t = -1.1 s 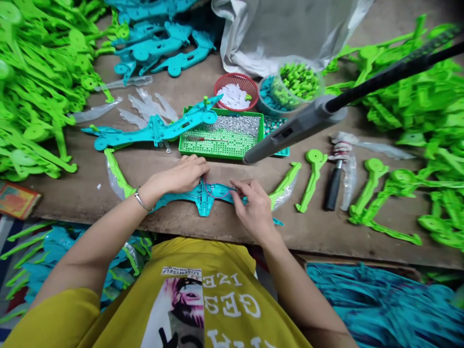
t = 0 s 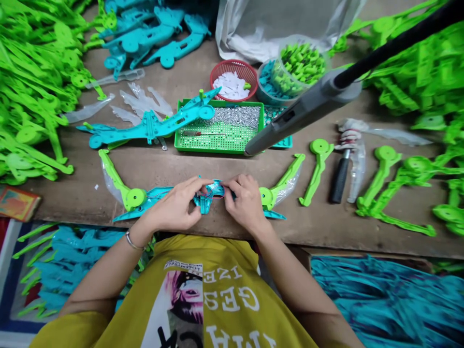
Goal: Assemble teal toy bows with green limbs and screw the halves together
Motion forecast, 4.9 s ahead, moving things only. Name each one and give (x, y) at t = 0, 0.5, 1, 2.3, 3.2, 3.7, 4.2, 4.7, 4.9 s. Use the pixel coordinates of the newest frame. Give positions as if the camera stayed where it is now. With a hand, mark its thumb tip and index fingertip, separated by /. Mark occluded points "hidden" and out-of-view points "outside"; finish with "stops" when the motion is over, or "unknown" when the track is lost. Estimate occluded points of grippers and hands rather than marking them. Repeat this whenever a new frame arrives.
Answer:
left hand: (203, 206)/(216, 185) (208, 189)/(209, 184) (202, 188)/(212, 173) (213, 185)/(216, 187) (211, 186)/(210, 187) (207, 196)/(211, 196) (212, 199)/(218, 199) (213, 196)/(219, 197) (217, 192)/(219, 193)
right hand: (226, 187)/(220, 186) (227, 187)/(223, 177) (220, 188)/(209, 188) (196, 201)/(194, 198) (216, 202)/(217, 195) (217, 189)/(216, 187) (221, 187)/(215, 184) (219, 183)/(214, 173) (218, 182)/(211, 169)

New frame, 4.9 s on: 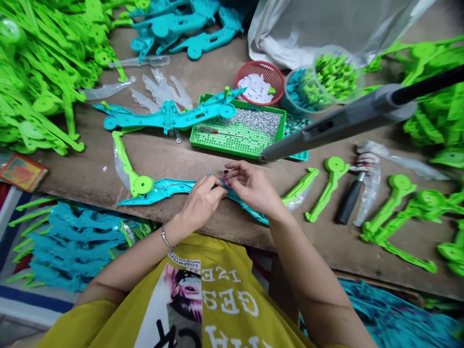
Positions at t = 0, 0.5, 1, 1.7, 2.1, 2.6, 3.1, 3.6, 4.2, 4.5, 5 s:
left hand: (226, 193)/(227, 194) (222, 186)/(219, 185) (215, 185)/(218, 179) (221, 187)/(219, 182) (220, 185)/(219, 189) (222, 197)/(223, 193) (224, 204)/(225, 194) (222, 206)/(225, 194) (218, 206)/(224, 197) stops
right hand: (230, 183)/(224, 168) (230, 186)/(221, 176) (233, 183)/(225, 182) (232, 185)/(222, 187) (228, 187)/(225, 185) (231, 186)/(221, 187) (230, 189)/(224, 185) (233, 189)/(225, 190) (228, 186)/(221, 188) (226, 185)/(224, 189) (230, 183)/(221, 181)

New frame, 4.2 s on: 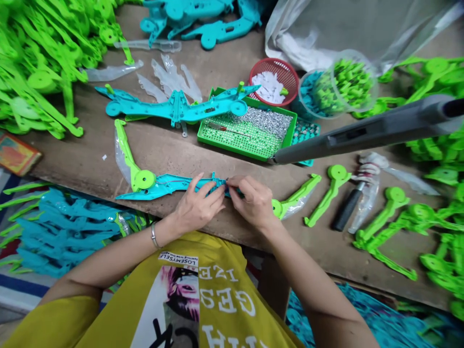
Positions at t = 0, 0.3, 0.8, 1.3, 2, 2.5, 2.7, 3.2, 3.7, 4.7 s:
right hand: (233, 185)/(225, 186) (231, 185)/(228, 187) (235, 183)/(226, 179) (231, 196)/(222, 188) (284, 194)/(274, 189) (254, 197)/(252, 193) (254, 196)/(253, 193) (253, 196)/(252, 195) (256, 196)/(253, 193) (262, 204)/(256, 200)

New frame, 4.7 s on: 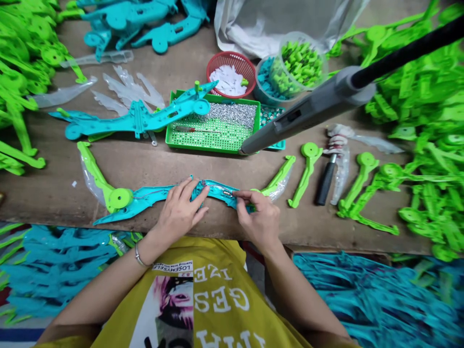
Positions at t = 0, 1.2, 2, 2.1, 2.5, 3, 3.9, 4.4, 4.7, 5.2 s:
teal bow cover half: (138, 118) (138, 118) (138, 118) (138, 118) (137, 122) (14, 125) (236, 187) (193, 174) (199, 177) (191, 187)
teal bow half with green limbs: (192, 189) (191, 191) (191, 191) (190, 192) (188, 193) (188, 192) (185, 195) (182, 197) (188, 196) (184, 196)
left hand: (204, 205)/(208, 189) (204, 207)/(208, 189) (204, 207)/(206, 189) (204, 208)/(206, 189) (204, 209)/(205, 188) (199, 205)/(205, 188) (193, 206)/(200, 189) (193, 208)/(200, 190) (192, 209)/(199, 192) (195, 208)/(195, 197)
right hand: (242, 198)/(236, 195) (238, 202)/(230, 193) (237, 191)/(235, 189) (230, 185)/(227, 183) (166, 125)/(153, 116) (122, 98)/(129, 113) (269, 206)/(259, 190) (214, 192)/(203, 164) (220, 193)/(205, 167) (210, 197)/(200, 174)

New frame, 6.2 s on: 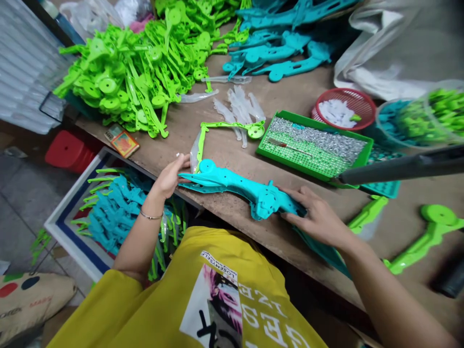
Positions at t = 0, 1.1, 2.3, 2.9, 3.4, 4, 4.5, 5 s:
teal bow cover half: (265, 198) (264, 200) (268, 199) (277, 199) (284, 195) (285, 189) (284, 188) (280, 186)
teal bow half with green limbs: (260, 205) (258, 206) (265, 204) (268, 203) (271, 198) (269, 190) (266, 189) (264, 189)
left hand: (184, 153)/(195, 157) (209, 188)/(218, 171) (209, 181)/(203, 168) (280, 185)/(277, 175) (284, 194)/(282, 184) (388, 251)/(330, 224) (386, 252)/(333, 225) (394, 246)/(340, 226)
right hand: (283, 209)/(275, 187) (278, 213)/(274, 187) (282, 213)/(279, 188) (279, 238)/(270, 234) (282, 200)/(273, 196) (283, 198)/(283, 193) (391, 258)/(359, 252) (392, 256)/(362, 250)

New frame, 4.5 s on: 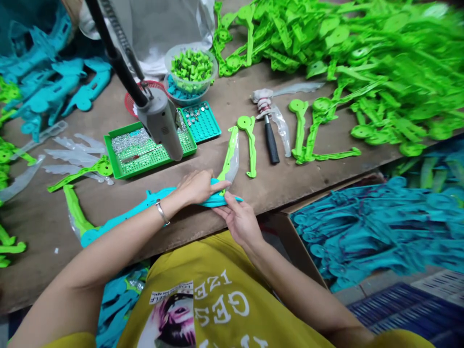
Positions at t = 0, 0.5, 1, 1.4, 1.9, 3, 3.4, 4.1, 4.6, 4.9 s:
teal bow cover half: (152, 203) (155, 200) (169, 201) (169, 196) (161, 201) (138, 215) (128, 215) (134, 207) (141, 193) (159, 184)
teal bow half with green limbs: (153, 208) (156, 205) (171, 205) (171, 200) (162, 205) (139, 218) (129, 219) (136, 210) (143, 197) (161, 188)
left hand: (231, 183)/(211, 186) (231, 176)/(214, 182) (145, 211)/(141, 213) (152, 210)/(144, 213) (154, 208)/(147, 211) (119, 239)/(121, 235) (108, 255)/(110, 236) (119, 248)/(129, 253) (101, 242)/(120, 235) (106, 239)/(119, 232)
right hand: (226, 192)/(224, 196) (230, 187)/(227, 191) (237, 182)/(229, 182) (215, 193)/(212, 201) (111, 233)/(125, 228) (125, 241)/(140, 232) (125, 239)/(147, 232) (116, 231)/(133, 225) (117, 220)/(129, 220) (161, 156)/(183, 130)

